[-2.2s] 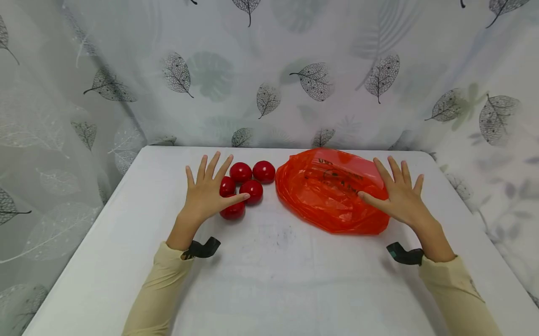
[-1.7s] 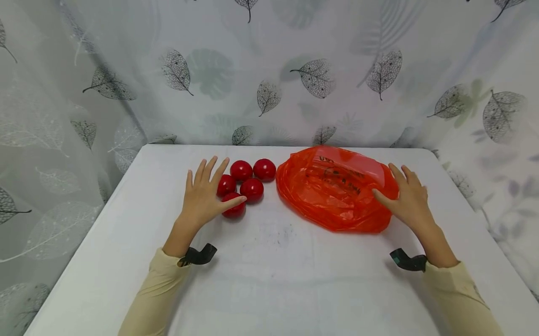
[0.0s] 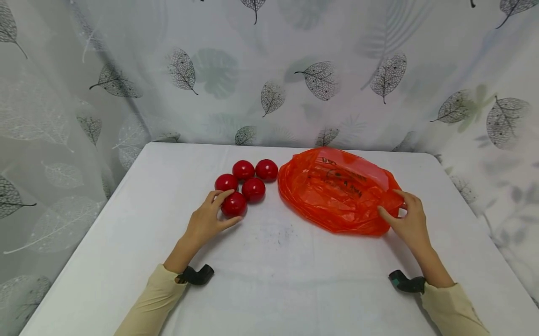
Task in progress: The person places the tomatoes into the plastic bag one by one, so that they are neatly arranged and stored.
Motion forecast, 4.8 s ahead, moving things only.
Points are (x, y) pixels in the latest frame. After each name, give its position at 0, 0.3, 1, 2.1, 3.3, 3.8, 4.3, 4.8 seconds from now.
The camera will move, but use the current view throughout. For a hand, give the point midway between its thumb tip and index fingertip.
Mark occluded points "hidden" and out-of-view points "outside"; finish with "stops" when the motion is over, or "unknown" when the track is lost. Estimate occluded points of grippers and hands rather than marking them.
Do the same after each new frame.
red tomato: (234, 205) (234, 205) (235, 206) (249, 198) (288, 189) (308, 186) (325, 182) (337, 179)
left hand: (239, 205) (238, 205) (240, 206) (254, 199) (292, 191) (312, 187) (330, 184) (342, 180)

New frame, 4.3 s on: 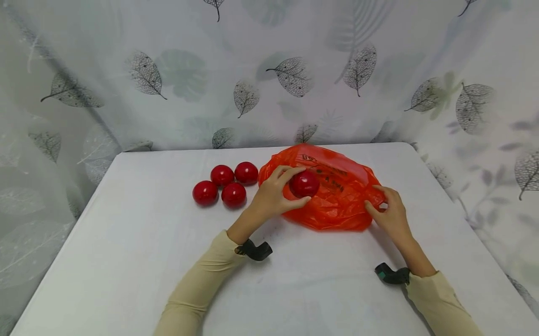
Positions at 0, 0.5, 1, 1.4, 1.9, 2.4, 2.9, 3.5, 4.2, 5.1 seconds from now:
red tomato: (304, 183) (316, 179) (328, 178) (340, 175) (345, 178) (350, 183) (350, 186) stops
left hand: (309, 183) (321, 178) (333, 179) (346, 177) (351, 178) (357, 182) (356, 184) (354, 182) (350, 179) (335, 177)

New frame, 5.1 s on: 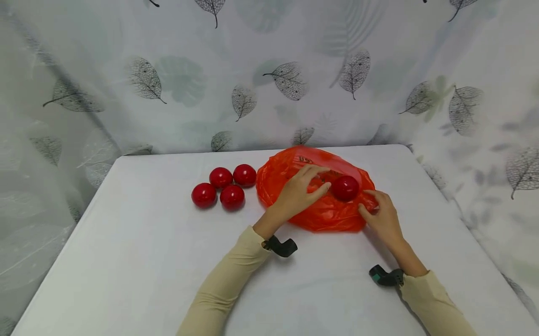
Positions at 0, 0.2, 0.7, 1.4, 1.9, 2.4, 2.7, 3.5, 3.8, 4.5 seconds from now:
red tomato: (232, 197) (232, 197) (232, 197) (232, 197) (232, 197) (233, 197) (233, 197) (235, 196) (238, 194) (251, 189)
left hand: (332, 178) (324, 177) (301, 178) (264, 183) (244, 188) (242, 193) (243, 195) (244, 194) (247, 191) (261, 188)

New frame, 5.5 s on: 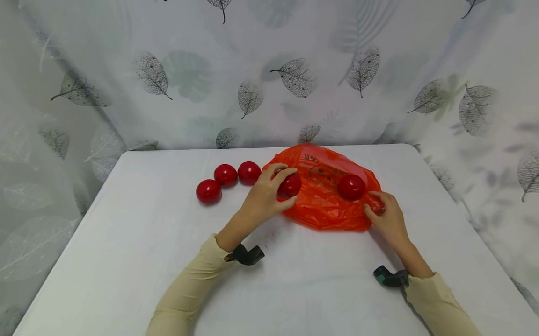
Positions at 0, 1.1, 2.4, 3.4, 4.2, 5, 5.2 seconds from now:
red tomato: (289, 185) (322, 195) (337, 201) stops
left hand: (298, 184) (333, 196) (346, 202) (345, 202) (325, 202) (274, 198) (266, 198)

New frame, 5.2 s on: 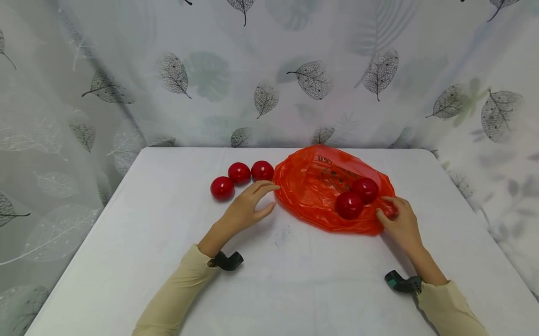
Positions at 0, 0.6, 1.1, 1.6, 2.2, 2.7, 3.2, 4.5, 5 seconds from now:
red tomato: (222, 189) (222, 189) (223, 189) (223, 188) (225, 187) (234, 185) (248, 184) (299, 185) (319, 183)
left hand: (279, 197) (245, 186) (234, 185) (232, 187) (234, 186) (244, 185) (258, 185) (309, 188) (328, 187)

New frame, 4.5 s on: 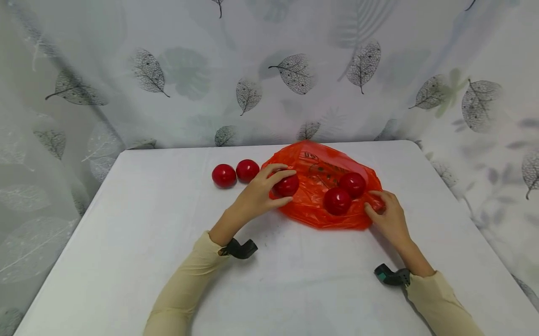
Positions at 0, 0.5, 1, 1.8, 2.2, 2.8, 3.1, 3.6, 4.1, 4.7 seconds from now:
red tomato: (286, 184) (306, 181) (316, 178) (325, 172) stops
left hand: (296, 186) (315, 184) (326, 181) (335, 172) (336, 174) (337, 173) (335, 172) (334, 173) (328, 174) (307, 173)

